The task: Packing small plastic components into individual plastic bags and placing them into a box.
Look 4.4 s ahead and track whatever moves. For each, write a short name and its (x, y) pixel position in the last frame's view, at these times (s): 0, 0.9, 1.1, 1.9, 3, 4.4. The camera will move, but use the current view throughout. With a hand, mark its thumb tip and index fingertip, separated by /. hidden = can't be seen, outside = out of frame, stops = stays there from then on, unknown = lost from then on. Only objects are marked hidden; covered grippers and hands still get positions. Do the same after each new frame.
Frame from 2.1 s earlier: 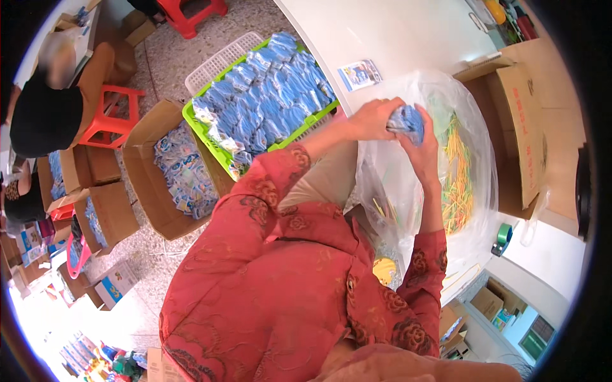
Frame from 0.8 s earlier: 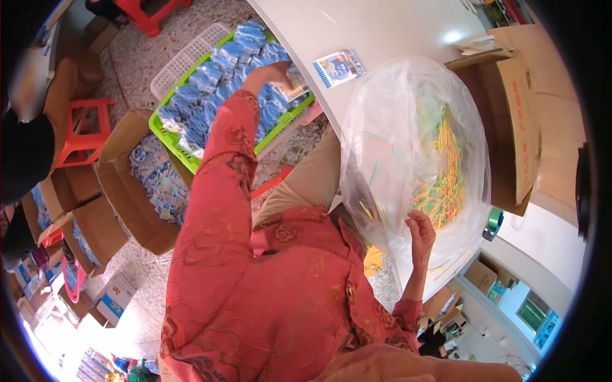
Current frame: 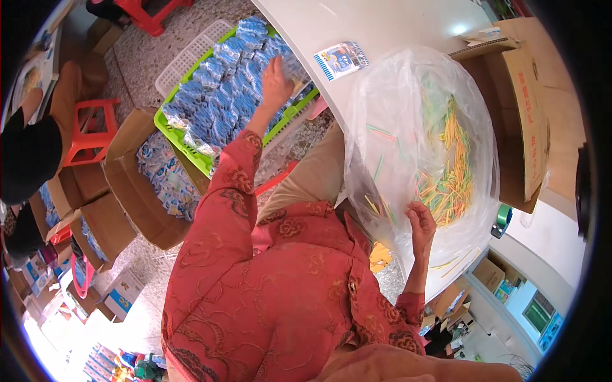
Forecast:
left hand: (296, 85)/(281, 56) (303, 87)/(290, 58) (285, 75)/(263, 49) (336, 71)/(333, 42) (337, 63)/(322, 32) (338, 68)/(329, 45)
right hand: (410, 213)/(412, 203) (405, 216)/(407, 207) (409, 219)/(411, 210) (406, 222)/(407, 215) (400, 222)/(401, 214) (396, 220)/(397, 212)

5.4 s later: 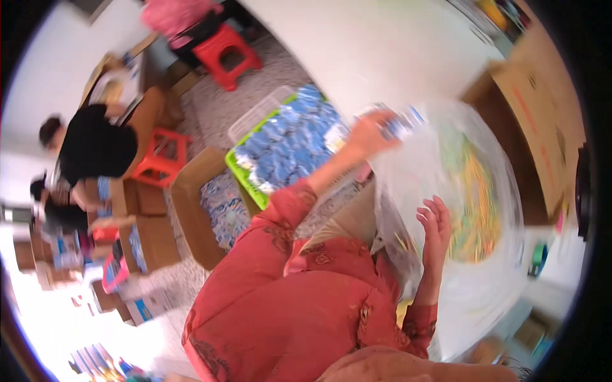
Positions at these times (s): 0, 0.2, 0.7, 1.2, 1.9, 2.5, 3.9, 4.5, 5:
stack of empty blue-and-white bags: (404, 123) (419, 180) (426, 211) (430, 227) (426, 229) (424, 232) (419, 221) (418, 227) (421, 226)
left hand: (395, 143)/(390, 115) (410, 197)/(411, 169) (422, 226)/(430, 211) (428, 234)/(429, 229) (424, 237)/(430, 227) (424, 242)/(430, 230) (422, 234)/(426, 220) (420, 240)/(425, 224) (423, 239)/(428, 226)
right hand: (427, 213)/(430, 198) (425, 192)/(422, 177) (429, 216)/(426, 209) (437, 228)/(442, 226) (440, 237)/(443, 230) (437, 244)/(443, 234) (499, 249)/(510, 240) (490, 223)/(495, 212) (491, 221)/(493, 217)

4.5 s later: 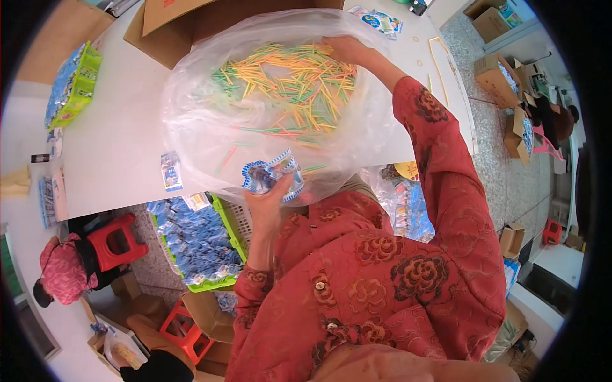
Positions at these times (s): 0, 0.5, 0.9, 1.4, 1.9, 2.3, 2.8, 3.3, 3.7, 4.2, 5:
stack of empty blue-and-white bags: (271, 176) (271, 172) (269, 172) (265, 171) (274, 165) (286, 154) (282, 148) (278, 143) (270, 145) (244, 156) (209, 176)
single blue-and-white packet: hidden hidden hidden hidden hidden hidden (303, 144) (303, 141) (299, 140) (282, 141) (202, 107)
bunch of yellow sticks: hidden (324, 48) (329, 47) (319, 103) (328, 100) (315, 123) (312, 138) (303, 117) (294, 122) (278, 138) (204, 111)
left hand: (287, 176)/(273, 163) (287, 173)/(277, 160) (288, 171)/(277, 160) (282, 169)/(270, 157) (289, 165)/(279, 155) (301, 156)/(293, 144) (303, 156)/(293, 142) (303, 149)/(294, 135) (298, 151)/(284, 131) (271, 160)/(255, 145) (224, 173)/(218, 169)
right hand: (329, 53)/(320, 43) (328, 51)/(325, 47) (326, 54)/(326, 48) (312, 106)/(314, 100) (318, 104)/(318, 99) (318, 127)/(318, 119) (323, 141)/(320, 136) (306, 128)/(290, 111) (313, 123)/(298, 109) (296, 125)/(291, 121) (205, 94)/(204, 89)

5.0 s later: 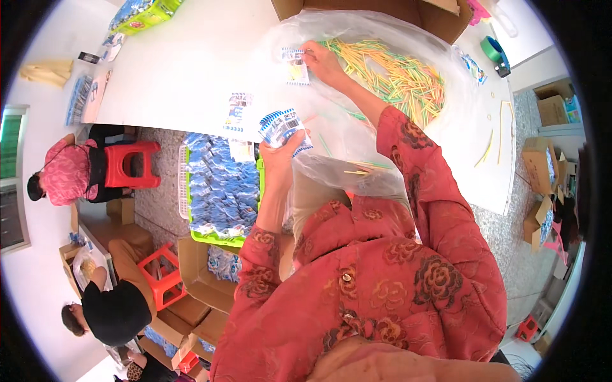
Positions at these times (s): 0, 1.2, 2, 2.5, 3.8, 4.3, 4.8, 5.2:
stack of empty blue-and-white bags: (283, 129) (327, 130) (330, 139) (336, 142) (335, 142) (344, 143) (354, 137) (368, 127)
bunch of green and yellow sticks: hidden hidden hidden hidden hidden (421, 78) (422, 93) (435, 118)
left hand: (300, 133)/(294, 127) (341, 138)/(334, 123) (346, 147)/(339, 131) (348, 154)/(341, 132) (349, 151)/(339, 133) (358, 152)/(352, 136) (368, 148)/(361, 130) (379, 139)/(374, 123)
right hand: (302, 56)/(302, 52) (348, 126)/(352, 123) (364, 146)/(365, 130) (367, 151)/(365, 146) (409, 77)/(410, 74) (413, 85)/(413, 82) (409, 98)/(411, 95) (422, 115)/(423, 107)

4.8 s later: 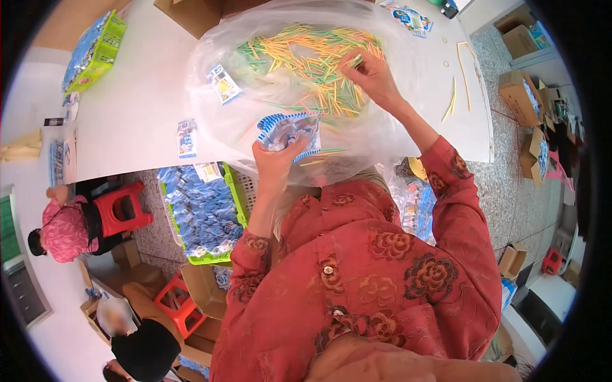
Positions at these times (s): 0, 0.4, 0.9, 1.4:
stack of empty blue-and-white bags: (289, 133) (302, 117) (305, 117) (307, 118)
bunch of green and yellow sticks: (355, 62) (361, 86) (343, 98) (333, 85)
left hand: (306, 139)/(296, 123) (317, 126)/(308, 111) (321, 126)/(312, 110) (321, 128)/(313, 110)
right hand: (342, 72)/(343, 68) (345, 88)/(343, 79) (336, 108)/(332, 101) (328, 100)/(328, 93)

